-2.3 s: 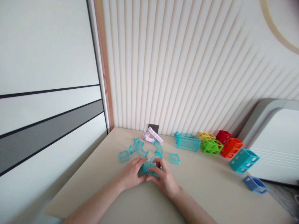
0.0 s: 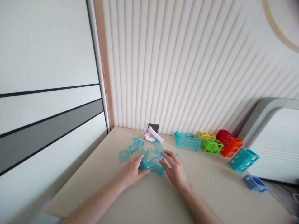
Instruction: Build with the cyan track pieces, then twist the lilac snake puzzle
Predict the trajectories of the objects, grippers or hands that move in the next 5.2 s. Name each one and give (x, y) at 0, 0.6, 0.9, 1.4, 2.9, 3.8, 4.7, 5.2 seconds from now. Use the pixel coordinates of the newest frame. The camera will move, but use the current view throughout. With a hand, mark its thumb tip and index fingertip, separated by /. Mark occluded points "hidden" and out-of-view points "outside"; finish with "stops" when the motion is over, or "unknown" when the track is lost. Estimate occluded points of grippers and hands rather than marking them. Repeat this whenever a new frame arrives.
cyan curved track half: (153, 167) (152, 167) (151, 164) (150, 163) stops
left hand: (148, 170)/(145, 155) (148, 172)/(146, 151) (145, 167)/(144, 152) (143, 165)/(140, 150) (143, 166)/(139, 162) (143, 166)/(139, 163) (144, 166)/(139, 159) (144, 163)/(139, 161)
right hand: (161, 161)/(160, 153) (159, 166)/(159, 160) (157, 168)/(157, 159) (158, 164)/(158, 156) (157, 167)/(160, 157) (157, 167)/(160, 164) (157, 166)/(161, 155) (157, 165)/(161, 162)

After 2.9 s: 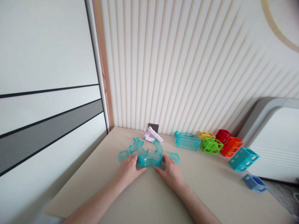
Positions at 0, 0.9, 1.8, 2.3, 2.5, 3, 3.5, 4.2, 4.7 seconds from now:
right hand: (156, 167)/(160, 157) (157, 167)/(160, 164) (156, 166)/(161, 155) (157, 164)/(161, 162) (157, 164)/(161, 162) (157, 168)/(161, 166) (157, 168)/(161, 167) (158, 168)/(162, 167) (156, 168)/(161, 164)

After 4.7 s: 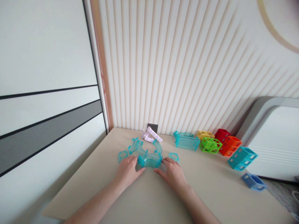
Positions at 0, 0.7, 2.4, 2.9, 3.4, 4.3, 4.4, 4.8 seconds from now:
cyan curved track half: (149, 162) (150, 163) (191, 157) stops
cyan curved track half: (150, 159) (151, 160) (191, 155) stops
cyan square connector plate: (174, 157) (174, 157) (170, 151) (170, 150) (169, 150) (166, 152) stops
left hand: (142, 167)/(138, 165) (143, 167)/(138, 166) (190, 174)/(192, 165) (176, 161)/(176, 162) (131, 148)/(130, 146) (128, 158)/(123, 158) (127, 159)/(122, 158) (129, 159)/(123, 160)
right hand: (156, 168)/(160, 164) (173, 159)/(174, 158) (169, 161)/(169, 157) (170, 159)/(170, 154) (167, 156)/(167, 155) (165, 157)/(165, 157) stops

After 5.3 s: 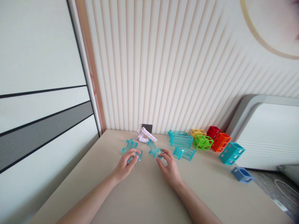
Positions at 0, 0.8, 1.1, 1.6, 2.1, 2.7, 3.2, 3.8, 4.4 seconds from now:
cyan square connector plate: (160, 153) (161, 152) (157, 157) (153, 161) stops
cyan square connector plate: (134, 157) (147, 160) (149, 159) (150, 161) stops
left hand: (138, 156)/(137, 162) (150, 165)/(148, 158) (149, 166)/(148, 151) (150, 169)/(150, 151) (149, 168)/(152, 154) (150, 166)/(150, 156) (153, 171)/(149, 152) (149, 165)/(150, 152) (149, 166)/(152, 155)
right hand: (158, 158)/(158, 158) (160, 157)/(160, 156) (155, 164)/(156, 158) (155, 170)/(153, 152) (156, 170)/(155, 151) (155, 165)/(155, 150) (156, 163)/(156, 151) (155, 164)/(157, 151) (155, 165)/(155, 152)

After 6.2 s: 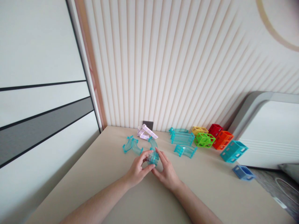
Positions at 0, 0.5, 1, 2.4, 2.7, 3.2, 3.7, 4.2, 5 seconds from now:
cyan square connector plate: (154, 158) (154, 158) (160, 156) (209, 154) stops
cyan square connector plate: (153, 159) (152, 158) (159, 156) (208, 154) stops
left hand: (153, 165)/(153, 152) (152, 162)/(150, 150) (150, 160)/(150, 150) (149, 163)/(155, 159) (150, 163)/(155, 160) (150, 164)/(156, 160) (150, 163)/(156, 160) (137, 149)/(141, 145) (136, 151)/(137, 145)
right hand: (153, 167)/(155, 148) (152, 166)/(155, 149) (158, 162)/(161, 146) (206, 154)/(212, 150) (206, 155)/(211, 150) (205, 154)/(214, 151) (207, 156)/(215, 153) (215, 153)/(216, 147) (154, 152)/(153, 147)

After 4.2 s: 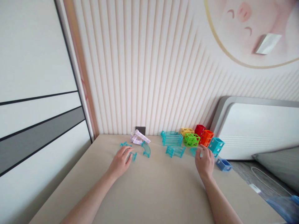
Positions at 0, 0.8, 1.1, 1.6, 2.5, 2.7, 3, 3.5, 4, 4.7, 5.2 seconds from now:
cyan curved track half: (132, 156) (132, 155) (134, 156) (135, 157) (138, 159) (139, 160) (141, 162) (143, 163) (138, 165) (138, 165) (140, 168)
cyan curved track half: (147, 150) (145, 147) (146, 148) (146, 148) (139, 149) (139, 149) (140, 149) (139, 148) (140, 150) (140, 152) (143, 153)
cyan curved track half: (124, 145) (122, 145) (124, 146) (125, 147) (126, 147) (127, 146) (125, 148) (123, 151) stops
left hand: (130, 154)/(134, 150) (130, 157)/(130, 151) (130, 157)/(131, 152) (131, 157)/(132, 153) (126, 157)/(132, 150) (128, 157)/(132, 151) (131, 158)/(135, 156) (131, 161)/(141, 156) (133, 161)/(139, 162) (135, 157)/(135, 153) (139, 161)/(139, 161)
right hand: (199, 150)/(200, 145) (147, 156)/(146, 151) (150, 157)/(147, 154) (150, 154)/(148, 151) (148, 156)/(144, 153) (148, 157)/(144, 154) (148, 156)/(144, 153) (150, 154)/(146, 152) (149, 154)/(146, 152) (152, 151)/(149, 149) (149, 150)/(148, 145)

